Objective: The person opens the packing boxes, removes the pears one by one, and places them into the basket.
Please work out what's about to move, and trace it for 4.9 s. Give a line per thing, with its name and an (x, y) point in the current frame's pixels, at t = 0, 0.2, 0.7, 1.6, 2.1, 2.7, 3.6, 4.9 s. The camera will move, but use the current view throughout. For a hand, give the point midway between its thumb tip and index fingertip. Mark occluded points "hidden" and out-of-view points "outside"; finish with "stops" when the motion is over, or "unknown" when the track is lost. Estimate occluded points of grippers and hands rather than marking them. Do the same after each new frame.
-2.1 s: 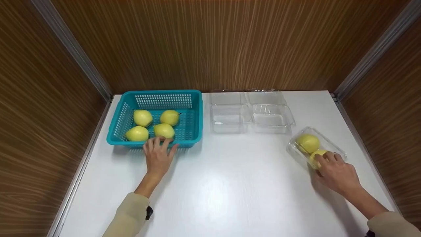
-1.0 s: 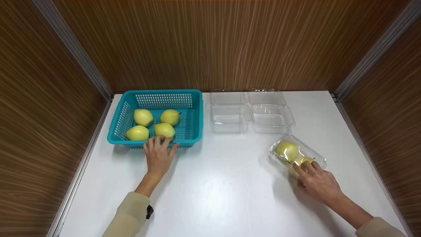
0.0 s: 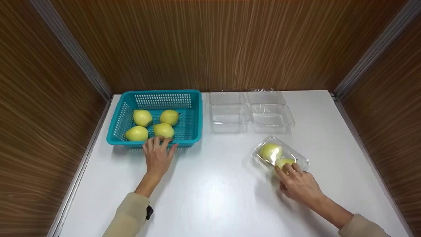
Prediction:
clear plastic clamshell box: (280, 157) (276, 158) (268, 158) (252, 159) (252, 161) (252, 163) (252, 163) (245, 165)
yellow pear: (271, 152) (267, 152) (259, 153) (244, 155) (244, 155) (244, 154) (244, 155) (241, 155)
yellow pear: (285, 166) (282, 166) (273, 167) (258, 168) (258, 170) (258, 171) (258, 172) (247, 174)
left hand: (179, 140) (179, 140) (179, 140) (179, 141) (187, 143) (226, 165) (246, 168) (239, 162)
right hand: (282, 173) (279, 173) (270, 173) (255, 175) (255, 177) (264, 173) (268, 172) (263, 176)

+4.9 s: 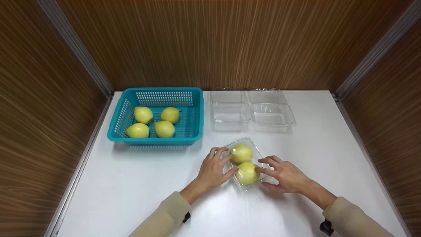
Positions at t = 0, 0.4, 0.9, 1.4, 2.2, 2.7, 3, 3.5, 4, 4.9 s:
clear plastic clamshell box: (245, 164) (242, 165) (238, 166) (239, 164) (240, 165) (240, 164) (237, 165) (234, 166) stops
yellow pear: (247, 173) (241, 174) (236, 175) (238, 175) (239, 175) (238, 175) (236, 175) (230, 174) (226, 172) (222, 167)
left hand: (240, 161) (237, 158) (236, 157) (243, 172) (249, 180) (247, 180) (244, 178) (238, 175) (234, 171) (228, 160)
right hand: (263, 175) (259, 179) (253, 182) (260, 164) (253, 155) (252, 156) (254, 157) (255, 161) (257, 165) (255, 171)

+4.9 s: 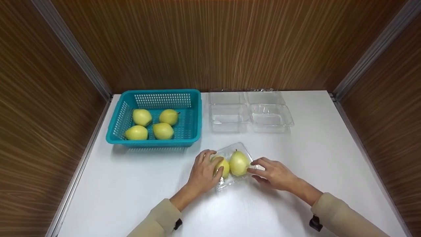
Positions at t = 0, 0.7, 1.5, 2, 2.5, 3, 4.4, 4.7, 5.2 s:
yellow pear: (220, 168) (219, 164) (219, 160) (219, 157) (219, 156) (219, 156) (217, 157) (218, 155) (220, 154)
left hand: (226, 161) (226, 157) (225, 153) (226, 149) (225, 146) (211, 152) (217, 173) (217, 172) (218, 170)
right hand: (254, 172) (251, 175) (248, 177) (245, 178) (247, 177) (257, 169) (256, 163) (255, 165) (254, 170)

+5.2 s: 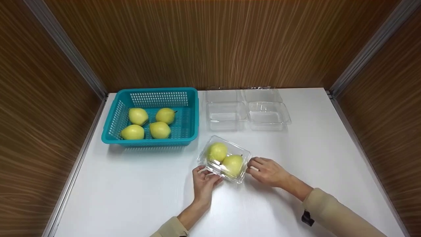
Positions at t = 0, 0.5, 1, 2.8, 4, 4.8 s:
left hand: (216, 168) (220, 168) (220, 167) (219, 168) (209, 158) (205, 146)

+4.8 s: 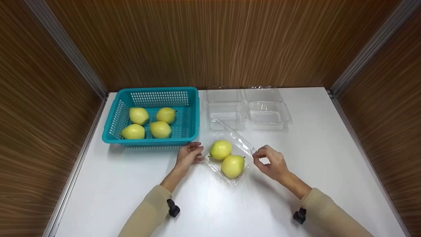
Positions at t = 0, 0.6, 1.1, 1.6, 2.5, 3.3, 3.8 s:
yellow pear: (232, 166) (233, 166) (235, 167) (237, 167) (240, 170) stops
yellow pear: (220, 149) (220, 150) (219, 153) (219, 157) (219, 164) (219, 164) (219, 167)
left hand: (206, 145) (208, 147) (209, 150) (211, 156) (212, 168) (213, 155) (212, 159)
right hand: (258, 154) (260, 151) (262, 146) (262, 142) (257, 136) (255, 132) (253, 134)

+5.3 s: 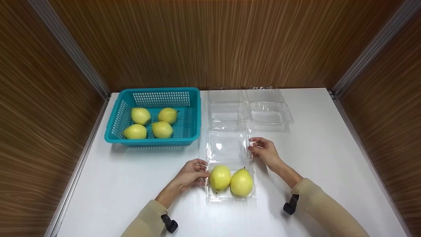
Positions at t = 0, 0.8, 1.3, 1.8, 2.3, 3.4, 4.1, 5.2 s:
left hand: (213, 169) (214, 167) (214, 165) (214, 165) (214, 165) (211, 159) (221, 171) (229, 178)
right hand: (253, 143) (251, 144) (252, 144) (253, 155) (255, 163) stops

